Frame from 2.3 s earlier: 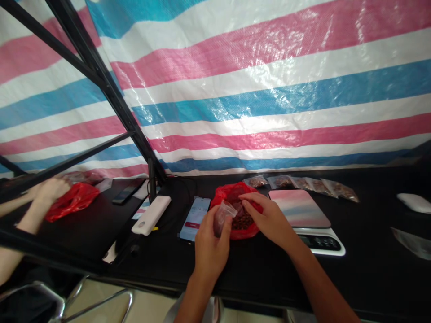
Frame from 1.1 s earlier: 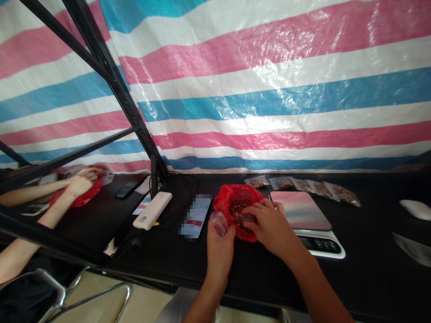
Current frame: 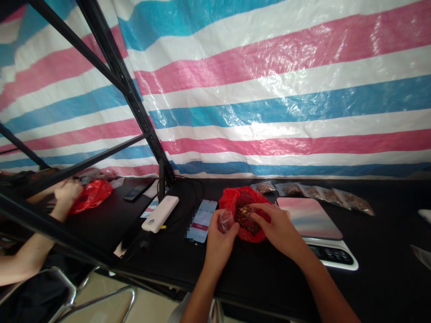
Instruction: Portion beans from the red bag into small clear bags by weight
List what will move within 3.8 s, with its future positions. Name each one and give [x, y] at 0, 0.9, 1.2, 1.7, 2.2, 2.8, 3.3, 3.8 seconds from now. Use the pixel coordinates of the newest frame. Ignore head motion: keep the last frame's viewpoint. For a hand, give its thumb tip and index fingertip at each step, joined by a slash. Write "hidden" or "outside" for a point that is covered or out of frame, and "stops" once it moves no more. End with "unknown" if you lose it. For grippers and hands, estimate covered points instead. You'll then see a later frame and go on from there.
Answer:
small clear zip bag: [225, 221] [231, 228] [233, 230] [232, 227] [231, 224] [227, 223] [220, 224] [211, 219]
small clear plastic scoop cup: [251, 213] [242, 222] [239, 225] [237, 220] [235, 217] [249, 211] [251, 197] [253, 198]
left hand: [237, 222]/[230, 213] [230, 227]/[233, 224] [236, 230]/[235, 222] [243, 226]/[235, 211] [240, 224]/[233, 209] [235, 225]/[229, 218] [228, 223]/[223, 221] [224, 209]/[214, 213]
right hand: [251, 213]/[247, 207] [242, 224]/[231, 215] [242, 227]/[225, 218] [249, 224]/[227, 217] [240, 221]/[227, 209] [256, 214]/[245, 205] [257, 198]/[250, 192] [257, 196]/[249, 190]

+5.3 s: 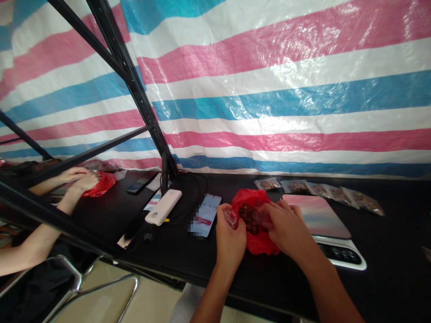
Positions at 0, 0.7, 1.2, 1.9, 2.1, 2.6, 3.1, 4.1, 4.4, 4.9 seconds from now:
small clear zip bag: [230, 217] [227, 217] [231, 218] [228, 215] [232, 216] [240, 219] [243, 224] [223, 216] [238, 233] [232, 226]
small clear plastic scoop cup: [261, 218] [257, 219] [260, 224] [256, 215] [255, 210] [253, 215] [247, 217] [258, 212] [261, 218] [262, 223]
left hand: [239, 219]/[233, 208] [240, 219]/[233, 209] [243, 222]/[240, 214] [241, 211]/[227, 199] [247, 219]/[230, 198] [248, 224]/[239, 201] [252, 226]/[242, 199] [227, 208]/[227, 210] [247, 230]/[243, 233] [241, 232]/[234, 221]
right hand: [273, 223]/[258, 216] [264, 221]/[252, 213] [267, 223]/[258, 218] [261, 218]/[251, 208] [262, 216]/[252, 206] [260, 219]/[243, 210] [255, 220]/[236, 210] [262, 213]/[252, 206] [272, 223]/[255, 215] [273, 229]/[256, 219]

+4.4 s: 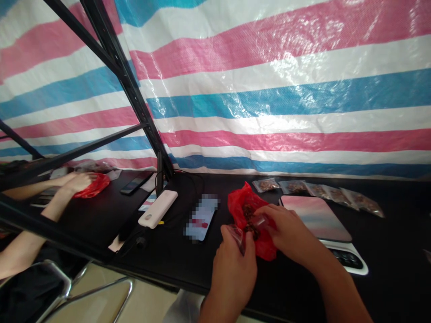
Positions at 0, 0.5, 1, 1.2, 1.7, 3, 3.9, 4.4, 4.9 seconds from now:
small clear zip bag: [235, 237] [230, 229] [227, 226] [230, 225] [228, 222] [234, 225] [232, 227] [236, 227] [229, 224]
small clear plastic scoop cup: [259, 221] [260, 226] [253, 221] [252, 218] [256, 216] [245, 211] [260, 217] [260, 220] [256, 218]
left hand: [245, 233]/[241, 237] [239, 235]/[231, 224] [241, 230]/[234, 219] [247, 224]/[237, 218] [239, 218]/[233, 215] [244, 220]/[239, 218] [243, 225]/[242, 223] [245, 227]/[243, 227] [242, 224]/[240, 221]
right hand: [271, 226]/[253, 218] [271, 232]/[255, 221] [261, 227]/[247, 216] [259, 227]/[245, 215] [263, 222]/[251, 212] [254, 210]/[237, 204] [272, 223]/[253, 209] [266, 223]/[259, 219] [261, 220]/[252, 211]

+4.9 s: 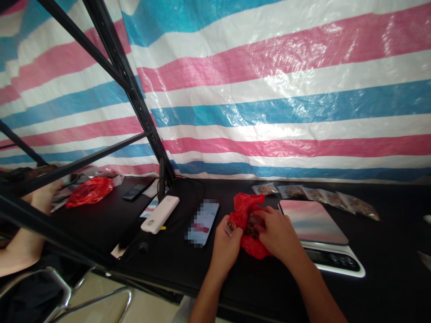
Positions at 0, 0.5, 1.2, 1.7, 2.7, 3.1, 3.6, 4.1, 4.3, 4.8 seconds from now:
small clear zip bag: [230, 228] [230, 227] [231, 228] [226, 226] [227, 229] [234, 239] [222, 231] [226, 229] [230, 230] [228, 227]
small clear plastic scoop cup: [256, 223] [254, 219] [257, 220] [252, 216] [262, 209] [259, 222] [255, 221] [259, 225] [260, 228] [252, 224]
left hand: [242, 228]/[240, 225] [242, 227]/[239, 227] [244, 230]/[241, 228] [243, 225]/[238, 214] [234, 222]/[228, 221] [243, 238]/[237, 237] [230, 235]/[224, 228] [235, 229]/[230, 228] [242, 230]/[234, 226] [240, 229]/[233, 225]
right hand: [261, 224]/[252, 216] [256, 223]/[251, 216] [258, 222]/[250, 215] [260, 221]/[243, 211] [266, 213]/[257, 205] [258, 226]/[253, 221] [262, 224]/[249, 217] [271, 231]/[256, 221] [269, 235]/[256, 227] [265, 235]/[248, 224]

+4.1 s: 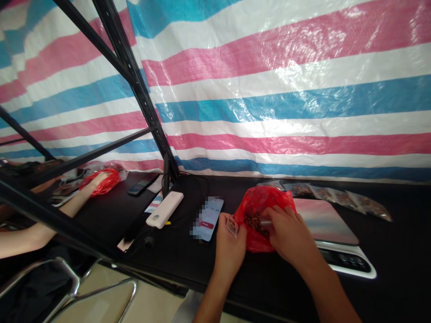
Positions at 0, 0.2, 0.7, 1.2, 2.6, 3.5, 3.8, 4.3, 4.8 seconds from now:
red plastic bag of beans: [262, 218] [263, 219] [267, 217] [268, 210] [268, 210] [268, 210] [268, 210] [268, 210] [265, 214]
small clear zip bag: [232, 226] [236, 227] [233, 224] [232, 222] [241, 224] [240, 222] [241, 221] [232, 225] [241, 227]
small clear plastic scoop cup: [265, 223] [266, 226] [258, 221] [258, 216] [250, 218] [247, 218] [247, 216] [265, 214] [262, 219]
left hand: [241, 226]/[236, 225] [248, 227]/[240, 223] [245, 226]/[238, 222] [242, 216]/[236, 215] [250, 229]/[241, 213] [243, 225]/[243, 214] [244, 226]/[243, 212] [237, 218]/[238, 215] [252, 229]/[244, 219]
right hand: [278, 229]/[262, 219] [275, 233]/[262, 224] [271, 233]/[254, 221] [262, 224]/[252, 214] [253, 222]/[239, 213] [248, 219]/[238, 210] [244, 214]/[239, 211] [267, 209]/[261, 205] [274, 225]/[261, 218]

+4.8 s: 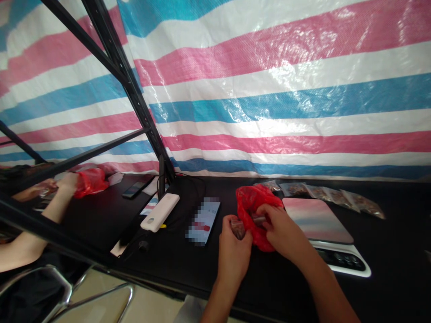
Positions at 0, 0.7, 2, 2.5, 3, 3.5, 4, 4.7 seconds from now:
red plastic bag of beans: [259, 216] [266, 224] [259, 213] stops
small clear zip bag: [237, 228] [233, 227] [225, 221] [230, 223] [229, 223] [230, 221] [227, 220] [219, 221]
small clear plastic scoop cup: [259, 220] [262, 223] [259, 214] [240, 216] [238, 217] [239, 212] [238, 212] [252, 215]
left hand: [248, 230]/[240, 220] [242, 236]/[242, 222] [237, 218]/[229, 208] [236, 221]/[234, 211] [235, 222]/[233, 212] [237, 218]/[233, 212] [236, 217]/[231, 212] [233, 219]/[213, 202]
right hand: [271, 226]/[257, 218] [276, 232]/[258, 221] [267, 221]/[253, 209] [249, 221]/[233, 207] [246, 222]/[229, 210] [247, 219]/[233, 207] [246, 219]/[232, 207] [245, 216]/[240, 205]

